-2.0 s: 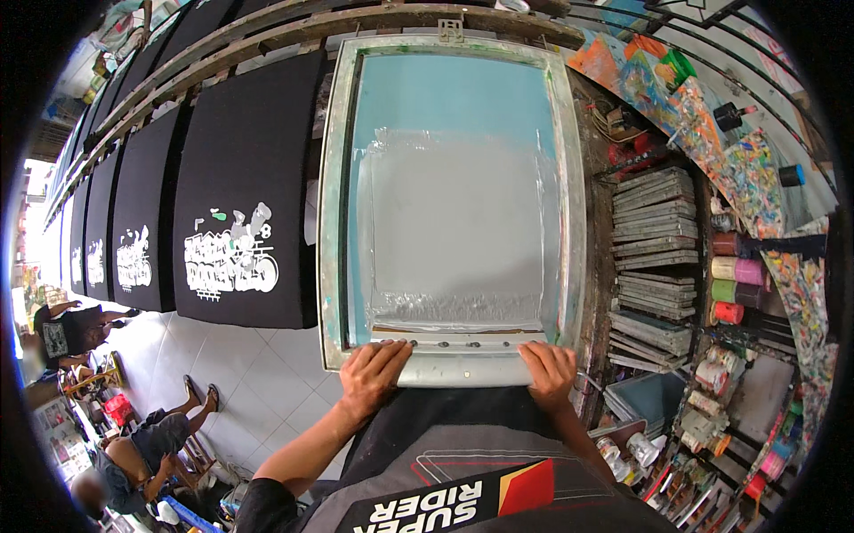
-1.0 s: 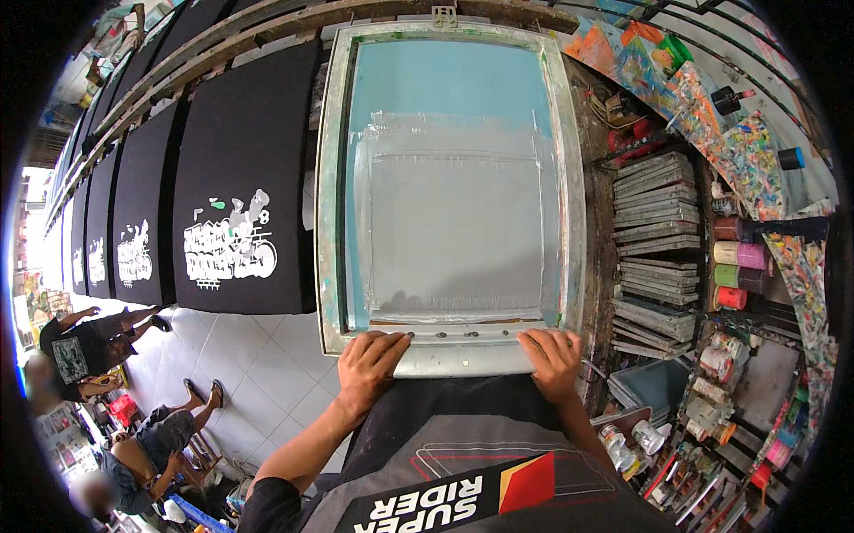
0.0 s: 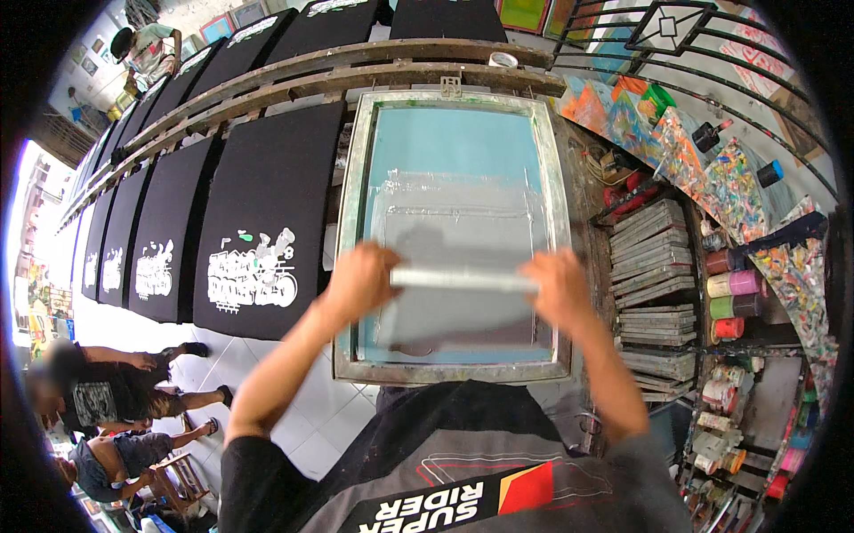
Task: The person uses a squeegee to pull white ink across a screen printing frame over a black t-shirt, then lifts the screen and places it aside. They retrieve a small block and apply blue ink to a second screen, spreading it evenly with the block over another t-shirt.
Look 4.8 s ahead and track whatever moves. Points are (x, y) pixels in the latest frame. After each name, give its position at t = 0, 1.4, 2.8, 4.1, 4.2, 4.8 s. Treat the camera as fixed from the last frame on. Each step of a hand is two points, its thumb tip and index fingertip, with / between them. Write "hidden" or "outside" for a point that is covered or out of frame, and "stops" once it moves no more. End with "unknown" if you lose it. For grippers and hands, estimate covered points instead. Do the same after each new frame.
screen printing frame with blue mesh and gray ink: (452, 229) (456, 238) (628, 206) (563, 39) (564, 36) (557, 7)
long aluminum squeegee: (462, 280) (458, 361) (642, 316) (629, 110) (629, 103) (599, 49)
left hand: (397, 292)/(401, 263) (336, 298)/(340, 330) (594, 262)/(564, 278) (559, 96)/(555, 117) (560, 91)/(559, 111) (538, 17)/(535, 32)
right hand: (532, 283)/(525, 274) (582, 294)/(576, 297) (713, 272)/(701, 277) (643, 67)/(636, 79) (638, 61)/(633, 72) (627, 37)/(624, 47)

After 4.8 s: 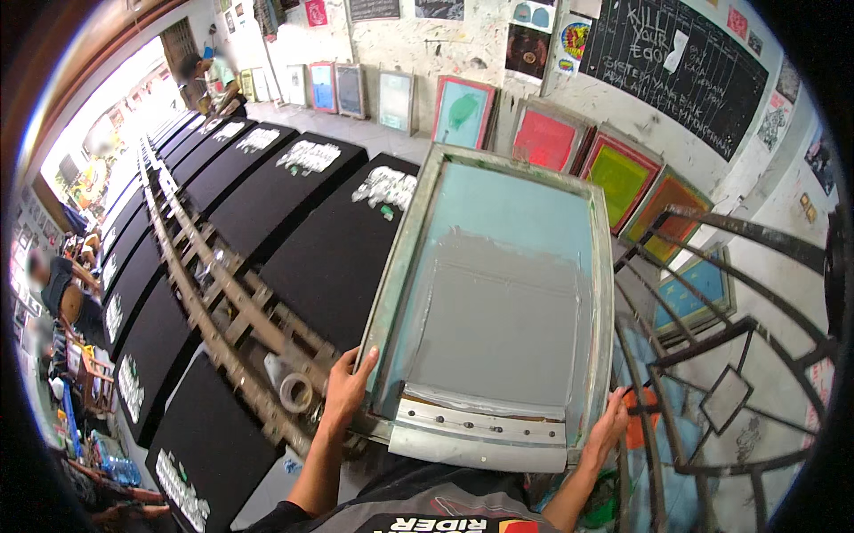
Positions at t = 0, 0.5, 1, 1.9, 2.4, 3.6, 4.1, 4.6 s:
screen printing frame with blue mesh and gray ink: (496, 298) (560, 214) (575, 140) (508, 117) (474, 121) (466, 95) stops
long aluminum squeegee: (480, 432) (543, 325) (573, 230) (517, 136) (522, 79) (552, 102) (536, 97) (524, 88)
left hand: (375, 346)/(375, 360) (476, 233)/(455, 260) (495, 170)/(485, 200) (456, 159)/(453, 184) (432, 156)/(430, 175) (434, 117)/(432, 122) (432, 117)/(430, 122) (443, 109)/(445, 111)
right hand: (624, 387)/(609, 395) (651, 310)/(640, 328) (634, 209)/(636, 222) (525, 140)/(516, 133) (528, 76)/(529, 85) (558, 90)/(560, 106) (533, 81)/(550, 101) (523, 75)/(529, 90)

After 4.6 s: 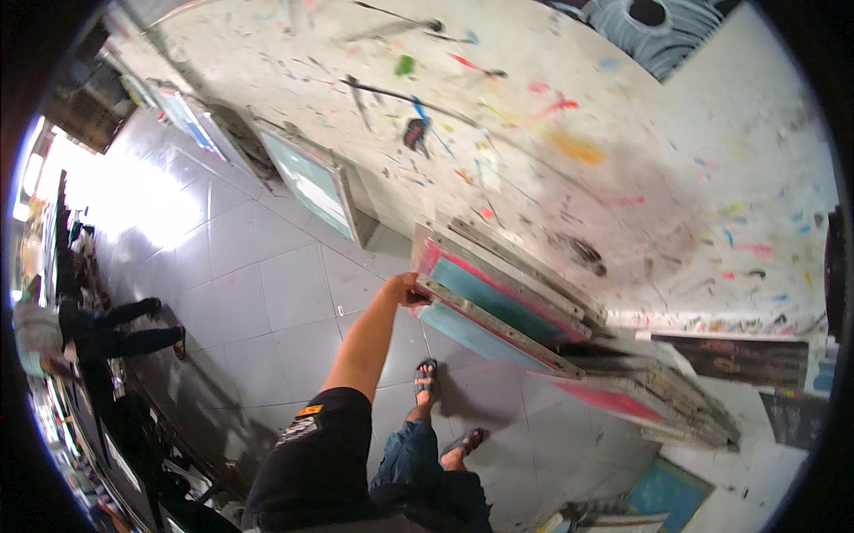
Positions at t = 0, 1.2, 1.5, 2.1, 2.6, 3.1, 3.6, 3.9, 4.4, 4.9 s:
screen printing frame with blue mesh and gray ink: (487, 330) (491, 348) (491, 348) hidden hidden hidden hidden hidden hidden hidden
long aluminum squeegee: (617, 524) outside outside outside outside outside outside outside outside outside
left hand: (423, 279)/(429, 293) (431, 397)/(433, 398) (486, 432)/(479, 423) outside outside outside outside outside outside outside

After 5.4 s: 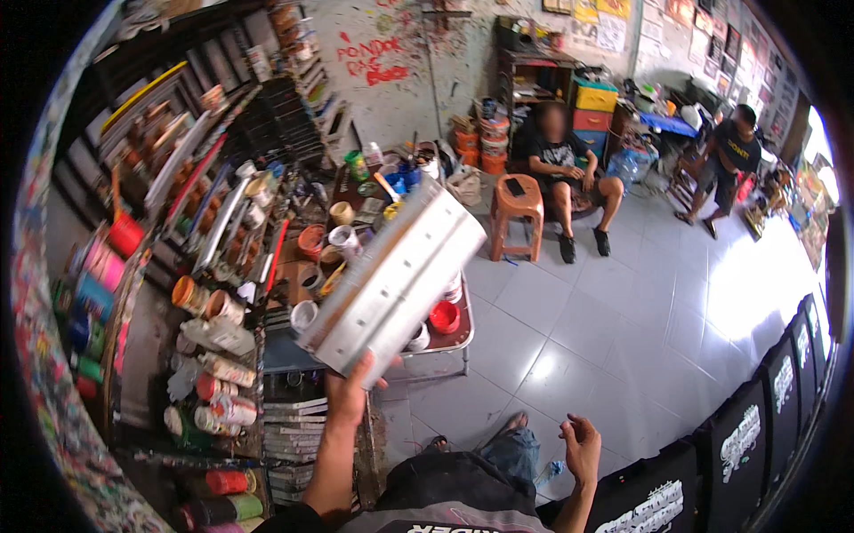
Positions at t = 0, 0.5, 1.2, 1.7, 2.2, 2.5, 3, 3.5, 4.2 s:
long aluminum squeegee: (394, 280) (427, 125) (365, 40) (351, 2) outside outside (295, 10) (299, 10) hidden
left hand: (367, 353)/(370, 334) (424, 177)/(405, 175) (349, 82)/(334, 91) (320, 23)/(305, 24) (302, 5)/(289, 4) (287, 12)/(277, 10) (267, 24)/(254, 24) (293, 49)/(274, 38) (502, 252)/(509, 273)
right hand: (567, 424)/(570, 419) (634, 308)/(637, 307) (544, 217)/(548, 215) (532, 228)/(537, 231) (458, 161)/(460, 164) (440, 151)/(440, 153) (439, 152)/(438, 155) (436, 151)/(434, 153) (251, 78)/(246, 79)

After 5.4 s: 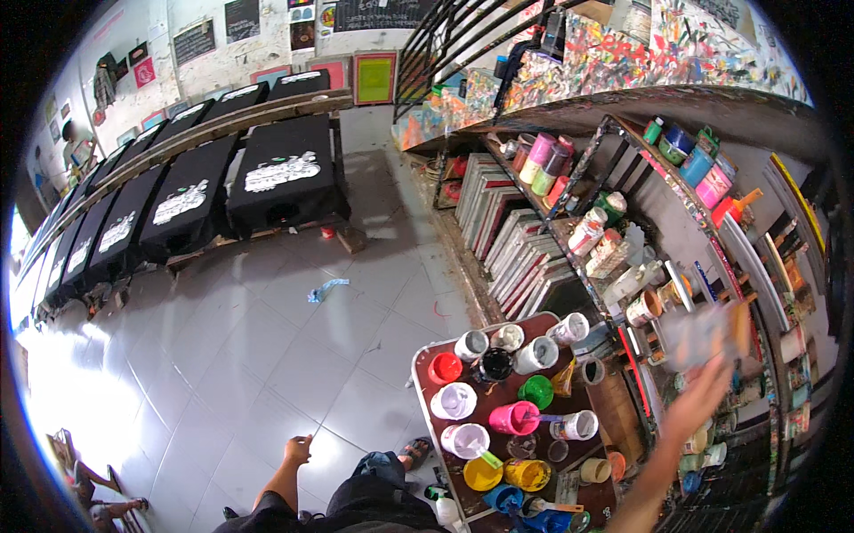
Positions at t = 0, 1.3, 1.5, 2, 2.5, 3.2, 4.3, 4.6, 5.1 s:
small metal squeegee with orange blade: (705, 336) (385, 223) (382, 236) (336, 284) (259, 289) (276, 303) (331, 215) (331, 201) (332, 191)
small blue rag: (324, 289) (324, 289) (324, 289) (324, 289) (324, 289) (314, 339) (315, 219) (318, 213) (314, 207)
left hand: (312, 435)/(307, 440) (358, 218)/(380, 238) (363, 220)/(385, 242) (327, 284)/(337, 291) (255, 282)/(258, 297) (272, 291)/(279, 305) (307, 210)/(326, 221) (307, 200)/(329, 212) (307, 191)/(328, 202)
right hand: (717, 359)/(728, 353) (406, 217)/(397, 222) (401, 236)/(395, 243) (361, 311)/(367, 318) (320, 308)/(329, 300) (313, 340)/(316, 342) (302, 230)/(305, 230) (304, 224)/(306, 226) (302, 215)/(305, 218)

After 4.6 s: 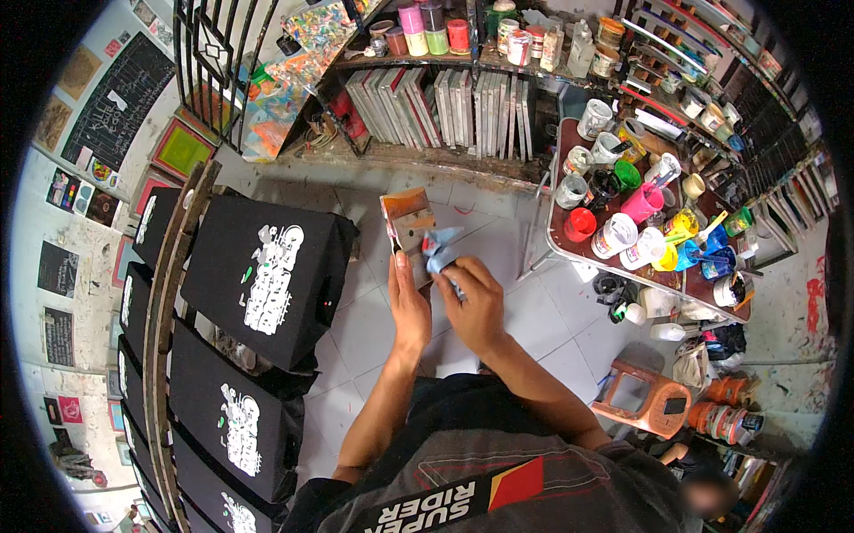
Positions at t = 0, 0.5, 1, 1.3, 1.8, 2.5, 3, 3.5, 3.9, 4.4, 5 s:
small metal squeegee with orange blade: (410, 229) (400, 220) (414, 234) (419, 239) (415, 249) (408, 262) (430, 261) (428, 258) (436, 254) stops
small blue rag: (440, 248) (430, 249) (448, 243) (453, 241) (452, 235) (480, 275) (465, 263) (462, 261) (472, 270) (466, 261) (471, 262)
left hand: (394, 259)/(412, 242) (384, 252)/(404, 234) (401, 262)/(415, 251) (405, 272)/(418, 253) (406, 276)/(422, 259) (386, 280)/(403, 257) (414, 288)/(428, 297) (421, 284)/(437, 281) (429, 288)/(441, 287) (426, 294)/(440, 302) (432, 293)/(443, 293)
right hand: (438, 275)/(446, 272) (427, 272)/(435, 269) (438, 270)/(444, 261) (441, 258)/(448, 253) (438, 256)/(445, 252) (482, 261)/(482, 263) (469, 256)/(470, 242) (462, 267)/(453, 246) (455, 275)/(451, 258) stops

